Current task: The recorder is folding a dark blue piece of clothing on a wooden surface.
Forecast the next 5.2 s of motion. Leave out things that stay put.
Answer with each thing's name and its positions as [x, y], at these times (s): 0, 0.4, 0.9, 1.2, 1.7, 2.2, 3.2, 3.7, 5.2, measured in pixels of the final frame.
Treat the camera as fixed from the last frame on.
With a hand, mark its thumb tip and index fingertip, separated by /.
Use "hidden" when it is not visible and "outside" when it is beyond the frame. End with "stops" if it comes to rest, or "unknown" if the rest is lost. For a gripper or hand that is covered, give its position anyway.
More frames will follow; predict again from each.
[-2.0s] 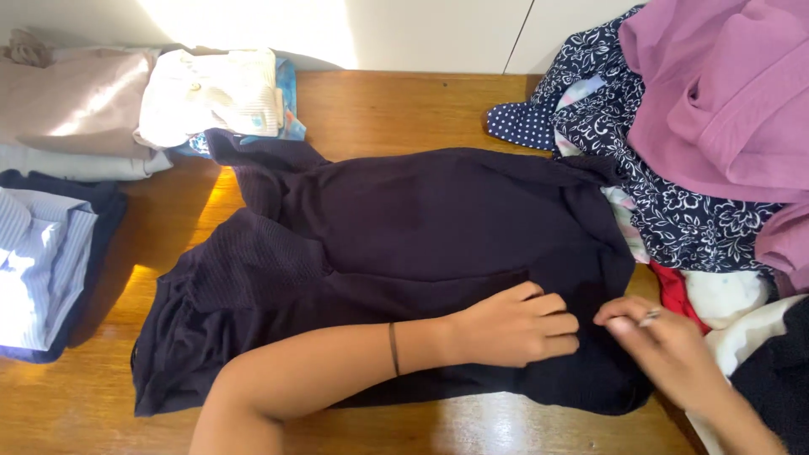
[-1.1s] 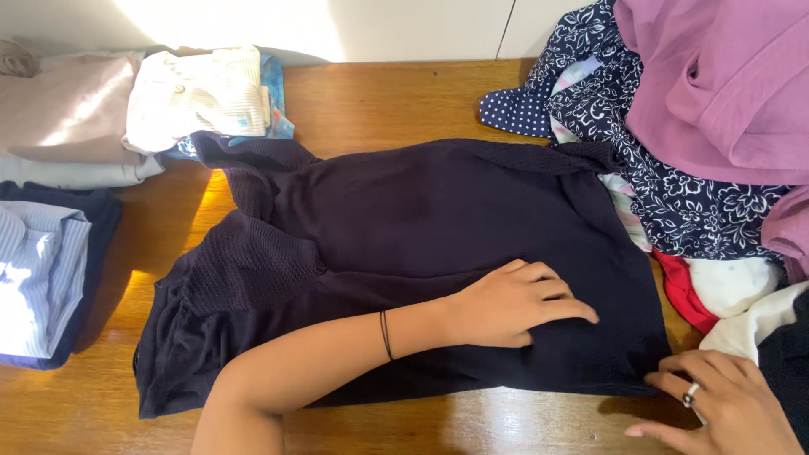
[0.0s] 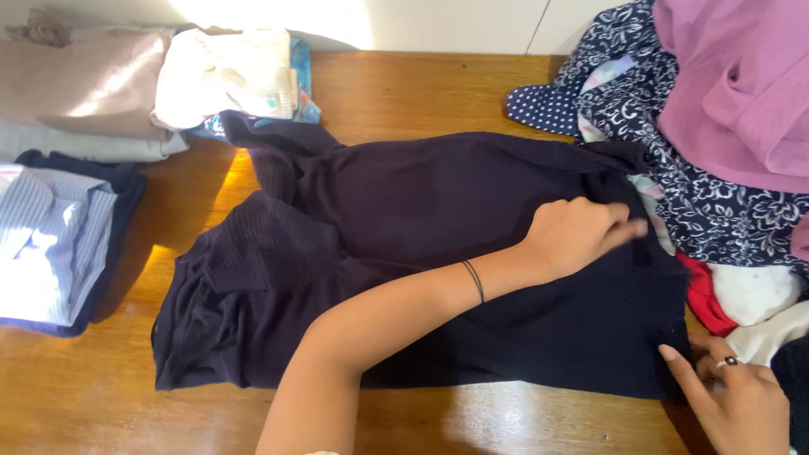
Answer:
dark navy knit top: [423, 253] [421, 266] [419, 273] [422, 273] [428, 277] [419, 280] [411, 276] [411, 270] [400, 264]
left hand: [638, 230]/[611, 235] [374, 180]/[386, 167] [212, 239]/[203, 230] [180, 250]/[182, 239] [222, 232]/[186, 205] [305, 282]/[280, 217] [251, 258]/[226, 240] [208, 218]/[188, 207] [291, 225]/[283, 203]
right hand: [672, 361]/[703, 349] [666, 348]/[697, 340] [688, 384]/[703, 373] [692, 380]/[709, 371] [693, 389]/[704, 367] [686, 346]/[692, 312] [633, 256]/[644, 243] [643, 253]/[649, 238] [555, 233]/[548, 221]

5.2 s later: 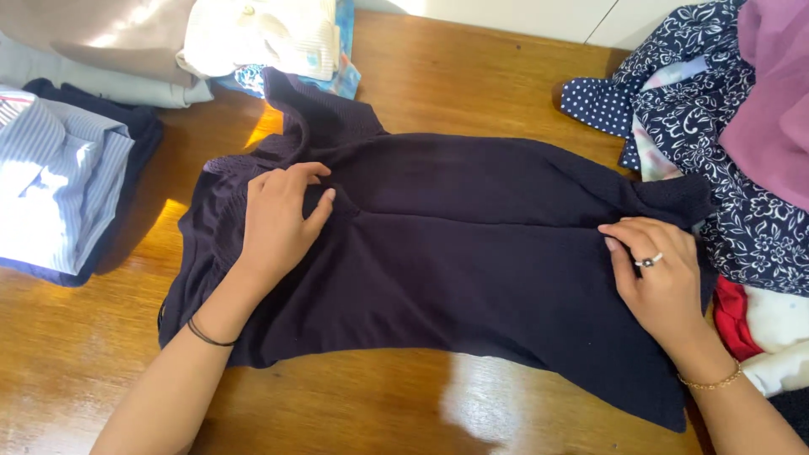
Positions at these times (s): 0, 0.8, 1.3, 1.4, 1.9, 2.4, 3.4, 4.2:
dark navy knit top: [442, 253] [437, 249] [439, 262] [441, 283] [445, 297] [442, 281] [433, 320] [438, 326]
left hand: [328, 196]/[323, 172] [238, 352]/[195, 344] [181, 364]/[162, 359] [171, 378]/[153, 380] [274, 223]/[267, 192] [240, 70]/[242, 63] [224, 361]/[236, 313] [249, 349]/[243, 356]
right hand: [610, 240]/[606, 227] [648, 396]/[687, 383] [736, 398]/[740, 383] [721, 424]/[722, 401] [680, 315]/[676, 280] [680, 182]/[678, 177] [620, 392]/[641, 359] [676, 376]/[666, 332]

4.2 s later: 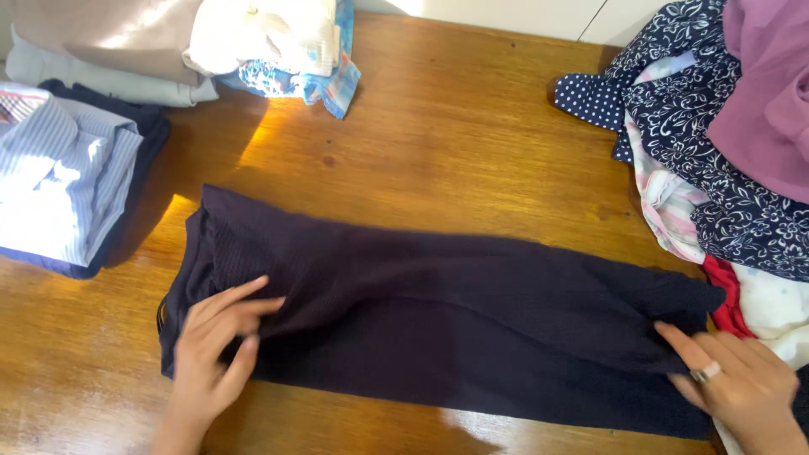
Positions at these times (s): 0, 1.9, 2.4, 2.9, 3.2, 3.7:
dark navy knit top: [442, 318] [437, 316] [442, 320] [442, 321] [430, 307] [390, 234]
left hand: [259, 341]/[253, 348] [234, 316]/[197, 283] [254, 290]/[186, 264] [233, 277]/[208, 252] [205, 216]/[194, 178] [217, 123]/[162, 66]

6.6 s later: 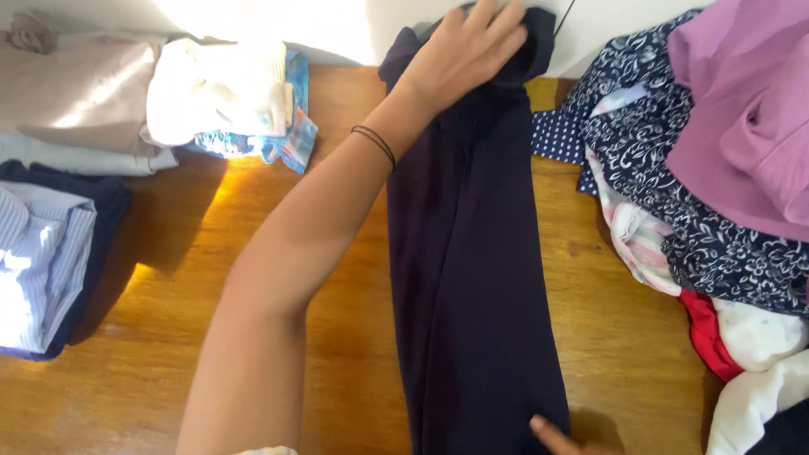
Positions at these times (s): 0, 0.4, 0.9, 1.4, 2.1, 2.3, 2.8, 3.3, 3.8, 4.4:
dark navy knit top: [470, 246] [472, 256] [467, 268] [471, 283] [465, 200] [468, 206] [470, 255] [468, 261] [466, 268] [467, 276]
left hand: [500, 26]/[509, 18] [490, 128]/[498, 83] [401, 448]/[456, 428] outside [438, 309]/[429, 257] [432, 323]/[428, 281] [407, 413]/[400, 349] [411, 431]/[385, 363] outside/[420, 443] outside/[415, 428]
right hand: [553, 435]/[548, 412] [560, 448]/[566, 403] outside/[535, 411] outside/[525, 452] [527, 296]/[534, 258] [535, 297]/[531, 292] [553, 419]/[558, 360] [552, 433]/[573, 367] [546, 441]/[541, 416] [553, 446]/[546, 428]

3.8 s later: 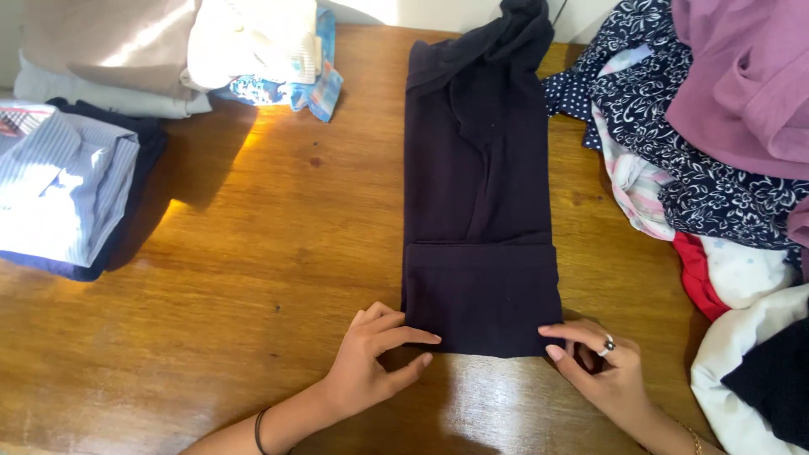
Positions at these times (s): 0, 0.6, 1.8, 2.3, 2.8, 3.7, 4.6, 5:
dark navy knit top: [479, 202] [480, 209] [484, 204] [484, 204] [484, 204] [485, 205] [486, 216] [486, 173]
left hand: [431, 361]/[437, 342] [428, 367]/[433, 326] unknown
right hand: [548, 355]/[544, 331] [555, 358]/[549, 341] [519, 372]/[509, 335] [501, 356]/[484, 337] [507, 404]/[490, 348] [542, 379]/[525, 309] [585, 358]/[553, 332] [581, 211]/[546, 210]

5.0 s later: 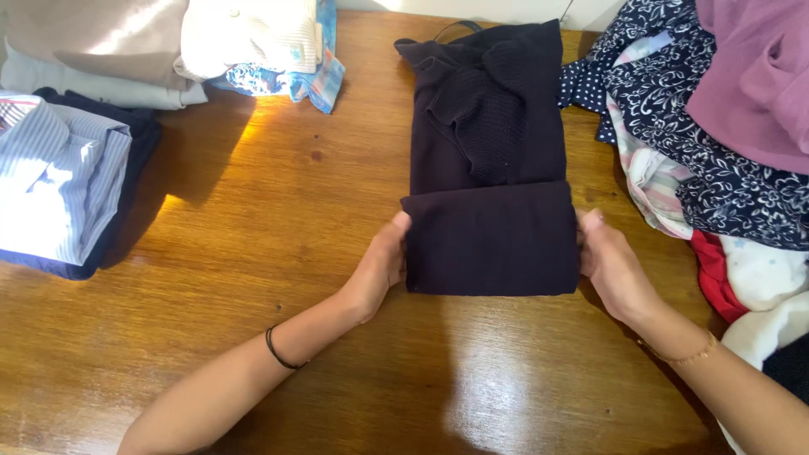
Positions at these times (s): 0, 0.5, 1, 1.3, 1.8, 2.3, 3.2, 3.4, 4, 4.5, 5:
dark navy knit top: [489, 164] [490, 165] [486, 164] [486, 159] [488, 158] [490, 166] [500, 253] [497, 250] [495, 250] [496, 244] [500, 241]
left hand: [404, 208]/[426, 214] [438, 241]/[404, 181] [468, 246]/[491, 199] [467, 244]/[488, 198] [467, 245]/[489, 196] [467, 267]/[493, 216] [446, 100]/[455, 91] [450, 91]/[446, 95] [466, 121]/[471, 81] [474, 96]/[470, 97] [447, 236]/[481, 211]
right hand: [588, 205]/[551, 203] [547, 255]/[577, 203] [529, 251]/[507, 205] [524, 264]/[505, 206] [523, 263]/[506, 205] [514, 285]/[505, 219] [528, 113]/[533, 108] [547, 89]/[546, 88] [505, 111]/[506, 102] [523, 90]/[516, 82] [556, 208]/[550, 207]

